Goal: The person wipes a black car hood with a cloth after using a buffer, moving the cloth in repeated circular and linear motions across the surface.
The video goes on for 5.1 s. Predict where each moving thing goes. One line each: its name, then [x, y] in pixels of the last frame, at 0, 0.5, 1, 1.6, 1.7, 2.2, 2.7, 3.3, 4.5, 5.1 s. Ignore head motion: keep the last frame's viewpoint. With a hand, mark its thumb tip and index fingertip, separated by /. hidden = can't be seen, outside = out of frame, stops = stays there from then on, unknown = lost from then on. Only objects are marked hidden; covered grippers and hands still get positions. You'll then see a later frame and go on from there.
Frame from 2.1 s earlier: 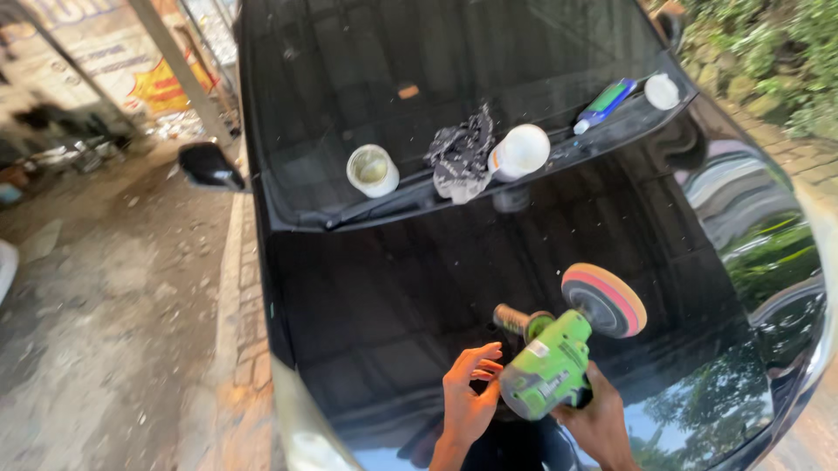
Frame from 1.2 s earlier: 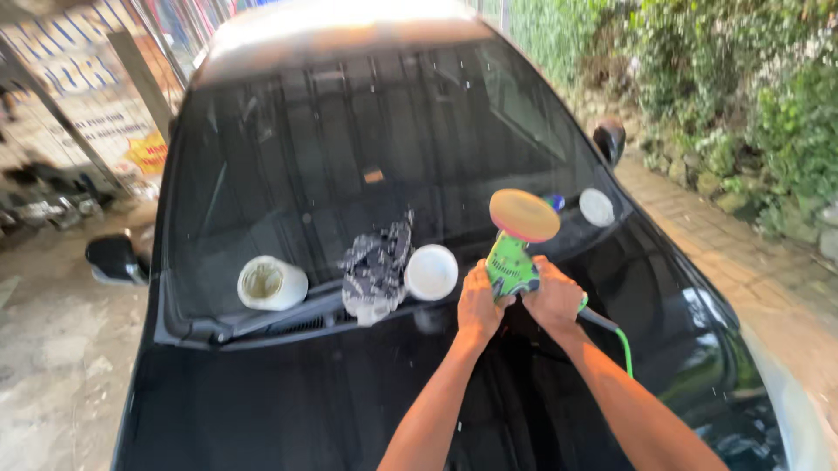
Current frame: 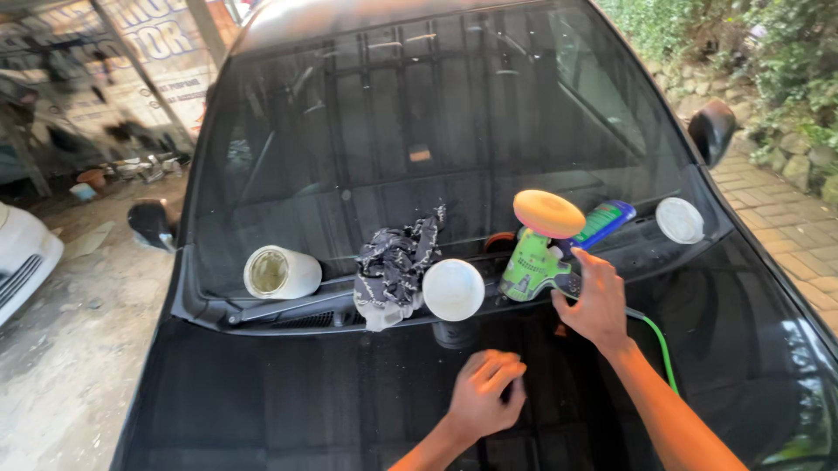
black cloth with white pattern: [397, 262] [393, 263] [327, 448] outside outside [360, 467] outside outside outside outside
left hand: [513, 374]/[513, 359] [362, 244]/[361, 240] [248, 359]/[253, 366] outside outside outside outside outside outside outside
right hand: [558, 289]/[577, 249] [467, 337]/[472, 323] outside/[344, 420] outside outside [298, 465]/[322, 430] outside outside outside outside

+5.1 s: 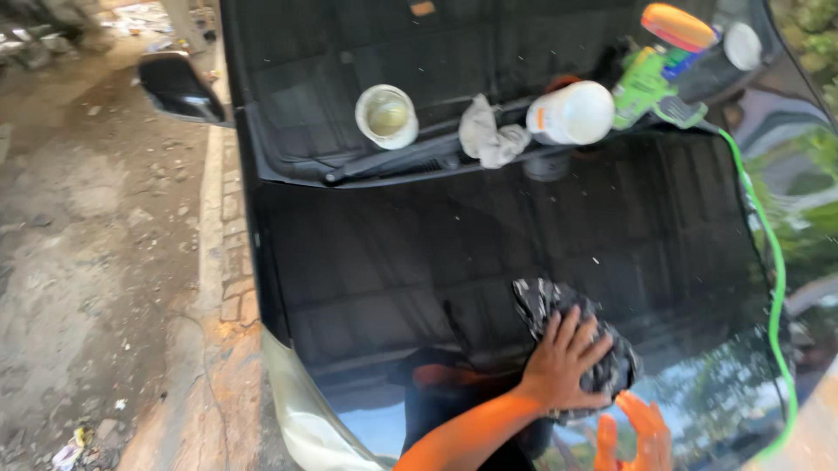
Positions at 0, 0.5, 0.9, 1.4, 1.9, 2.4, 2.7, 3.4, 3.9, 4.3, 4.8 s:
black cloth with white pattern: [576, 348] outside outside outside outside outside outside outside outside outside outside
left hand: [604, 402]/[606, 340] outside outside outside outside outside outside outside outside outside outside
right hand: [612, 415]/[627, 406] [573, 454]/[558, 432] outside outside outside outside outside outside outside outside outside

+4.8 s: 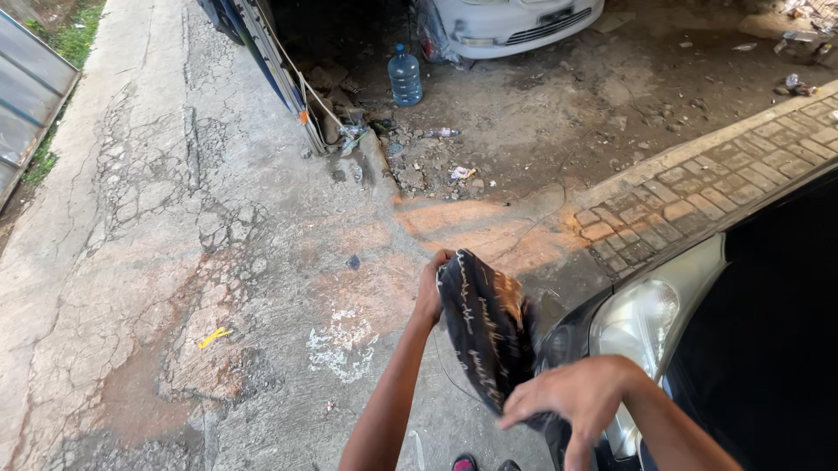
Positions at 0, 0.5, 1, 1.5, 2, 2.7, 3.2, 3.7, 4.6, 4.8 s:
black cloth with white pattern: [487, 327] [459, 311] [464, 338] [479, 355] [515, 359] [509, 284] [506, 396] [544, 417] outside outside
left hand: [465, 267]/[461, 258] [465, 307]/[463, 260] [454, 354]/[439, 287] [397, 343]/[398, 328] [454, 345]/[436, 323] [460, 306]/[461, 302] [456, 364]/[458, 356] [483, 375]/[500, 363] outside outside/[825, 441]
right hand: [549, 446]/[499, 400] [502, 276]/[477, 289] [525, 280]/[513, 294] [525, 313]/[520, 310] [568, 338]/[583, 326] [551, 336]/[554, 305] [568, 373]/[566, 366] [595, 462]/[606, 439] outside outside

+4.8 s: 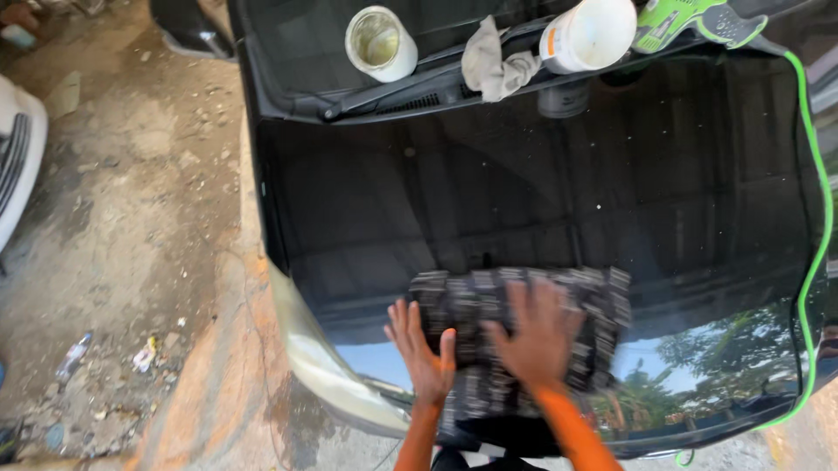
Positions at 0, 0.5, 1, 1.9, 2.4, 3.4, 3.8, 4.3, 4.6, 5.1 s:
black cloth with white pattern: [521, 340] [630, 183] [371, 174] [496, 420] [411, 353] [390, 397] [283, 266] [406, 335] [313, 208] [386, 260]
left hand: [447, 329]/[411, 304] [404, 299]/[366, 284] [363, 321]/[335, 304] [358, 392]/[331, 376] [334, 389]/[313, 373] [284, 393]/[273, 380] [275, 373]/[260, 359] [302, 358]/[290, 345] [295, 347]/[280, 338] [388, 266]/[360, 240]
right hand: [487, 324]/[517, 283] [584, 178]/[608, 144] [327, 187]/[327, 141] [451, 442]/[451, 396] [369, 383]/[369, 337] [352, 424]/[345, 384] [241, 290]/[249, 242] [363, 347]/[382, 294] [267, 202]/[288, 154] [373, 264]/[384, 217]

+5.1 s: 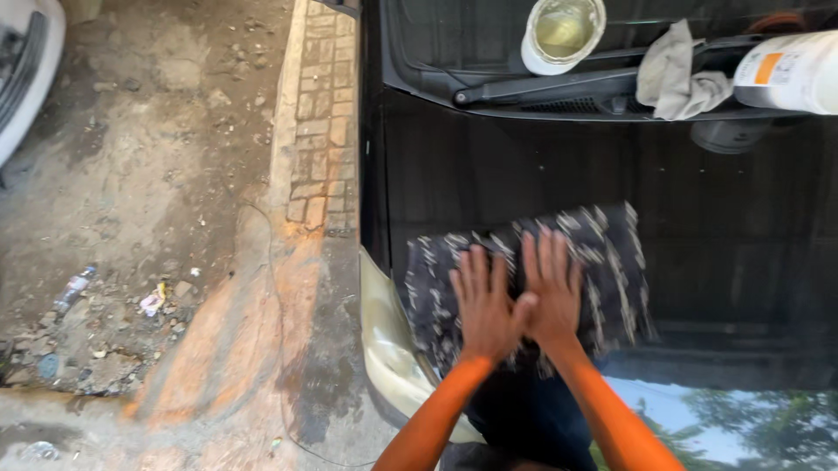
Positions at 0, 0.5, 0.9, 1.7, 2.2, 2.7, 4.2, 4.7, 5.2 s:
black cloth with white pattern: [526, 288] [578, 277] [585, 423] [574, 459] [587, 407] [623, 252] [728, 323] outside outside
left hand: [532, 297]/[494, 257] [588, 267]/[561, 225] [579, 410]/[558, 366] [558, 446]/[536, 406] [571, 391]/[542, 357] [617, 219]/[587, 186] [710, 301]/[670, 269] outside/[639, 459] outside
right hand: [505, 288]/[533, 237] [557, 263]/[592, 219] [576, 406]/[595, 375] [560, 452]/[572, 420] [581, 402]/[597, 365] [628, 227]/[650, 191] [725, 302]/[737, 260] outside outside

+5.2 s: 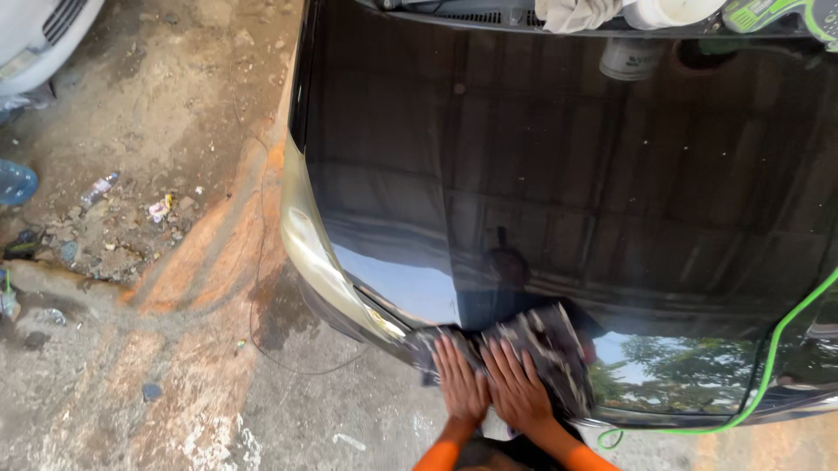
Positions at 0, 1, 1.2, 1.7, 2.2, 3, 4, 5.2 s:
black cloth with white pattern: [505, 361] [471, 312] [488, 355] [478, 340] [465, 317] [542, 274] [710, 227] [663, 352]
left hand: [480, 367]/[452, 336] [463, 316]/[436, 283] [475, 367]/[454, 325] [471, 362]/[450, 318] [461, 346]/[445, 304] [527, 248]/[495, 221] [730, 207]/[723, 160] [691, 356]/[690, 310]
right hand: [488, 378]/[487, 345] [473, 332]/[467, 291] [481, 387]/[472, 343] [466, 381]/[465, 334] [461, 363]/[465, 321] [533, 274]/[557, 228] [715, 227]/[765, 194] [670, 368]/[706, 340]

